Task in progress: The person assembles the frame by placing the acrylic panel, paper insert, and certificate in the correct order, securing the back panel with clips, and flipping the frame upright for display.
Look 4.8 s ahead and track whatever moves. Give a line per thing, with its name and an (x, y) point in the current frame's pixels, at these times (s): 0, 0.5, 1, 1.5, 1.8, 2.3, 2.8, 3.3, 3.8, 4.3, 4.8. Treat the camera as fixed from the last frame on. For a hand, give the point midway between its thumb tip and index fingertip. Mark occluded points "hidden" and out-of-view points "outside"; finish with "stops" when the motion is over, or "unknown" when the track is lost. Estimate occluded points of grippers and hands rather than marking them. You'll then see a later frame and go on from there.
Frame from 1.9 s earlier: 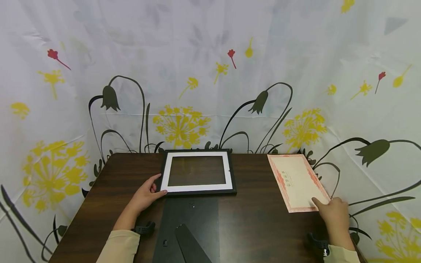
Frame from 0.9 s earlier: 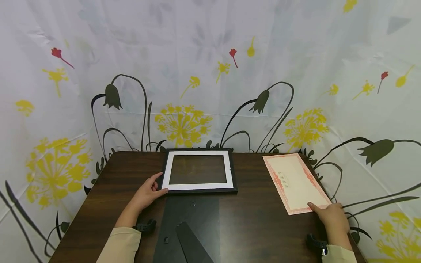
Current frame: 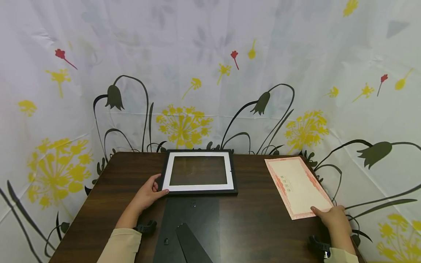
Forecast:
red-bordered cream certificate: (298, 187) (303, 187) (300, 184) (292, 176) (286, 171) (275, 166) (262, 162) (252, 160) (255, 161) (249, 161) (229, 160)
right hand: (315, 210) (320, 208) (310, 204) (306, 194) (304, 188) (292, 183) (281, 177) (271, 172) (272, 171) (267, 174) (251, 176)

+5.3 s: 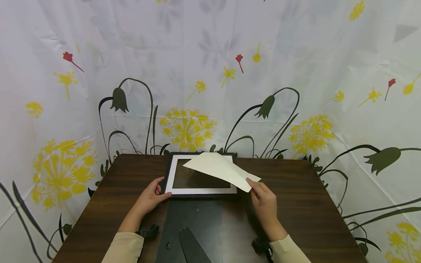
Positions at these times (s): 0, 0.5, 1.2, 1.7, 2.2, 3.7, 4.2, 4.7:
red-bordered cream certificate: (220, 168) (210, 169) (201, 171) (197, 179) (199, 179) (202, 175) stops
right hand: (241, 183) (230, 184) (223, 181) (221, 182) (224, 181) (226, 176) (226, 179) (229, 180)

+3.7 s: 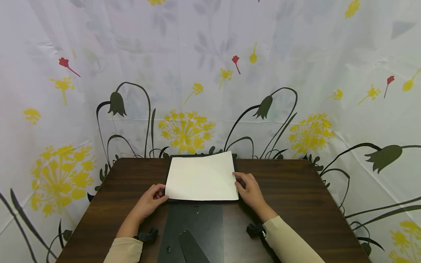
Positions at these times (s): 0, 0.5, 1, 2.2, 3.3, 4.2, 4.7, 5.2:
right hand: (226, 177) (226, 181) (229, 181) (225, 184) (229, 182) (220, 198) (205, 216) (210, 221)

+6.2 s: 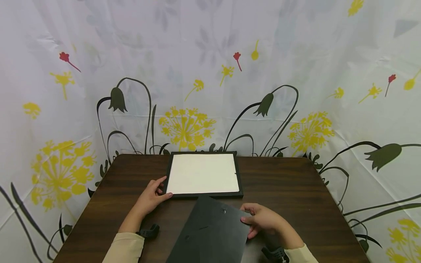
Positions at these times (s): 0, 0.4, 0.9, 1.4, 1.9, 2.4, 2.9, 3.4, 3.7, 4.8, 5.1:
black picture frame: (203, 174) (203, 174) (203, 174) (188, 170) (185, 176) (182, 179) (180, 179) (210, 181) stops
black back panel with stand: (210, 236) (216, 234) (216, 217) (226, 191) (227, 183) (224, 180) (219, 176) (212, 175) (211, 175) (208, 178) (209, 179)
left hand: (162, 184) (162, 184) (163, 185) (164, 185) (168, 187) (172, 189) stops
right hand: (231, 218) (238, 221) (248, 206) (253, 196) (252, 191) (246, 188) (240, 183) (233, 182) (232, 182) (235, 187) (241, 186)

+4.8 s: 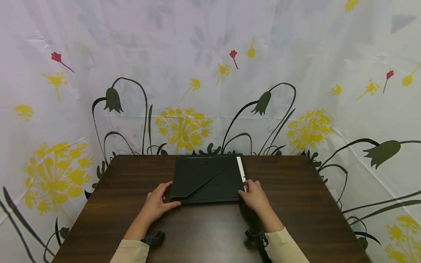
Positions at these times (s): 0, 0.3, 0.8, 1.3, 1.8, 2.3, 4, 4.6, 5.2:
black back panel with stand: (206, 178) (207, 178) (208, 178) (209, 178) (211, 178) (211, 179) (216, 182) (216, 184) (217, 186)
right hand: (233, 186) (240, 185) (238, 185) (236, 188) (239, 184) (239, 188) (239, 196) (213, 196) (218, 212)

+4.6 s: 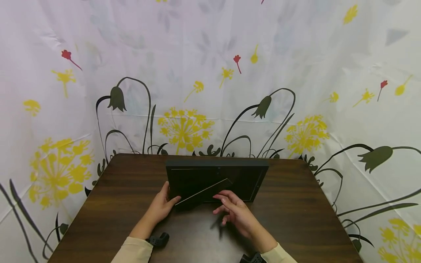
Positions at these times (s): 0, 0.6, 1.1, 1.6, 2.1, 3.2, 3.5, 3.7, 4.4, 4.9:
black picture frame: (216, 180) (217, 181) (217, 186) (218, 195) (217, 194) (214, 194) (214, 195) (215, 195) (211, 191) (212, 191)
black back panel with stand: (216, 185) (217, 186) (217, 192) (218, 202) (217, 202) (213, 202) (211, 203) (211, 203) hidden hidden
left hand: (167, 187) (172, 186) (173, 190) (170, 200) (166, 190) (161, 177) (163, 172) (170, 170) (202, 175) (200, 172)
right hand: (213, 195) (217, 212) (217, 219) (232, 214) (254, 194) (246, 205) (243, 211) (241, 213) (232, 224) (229, 225)

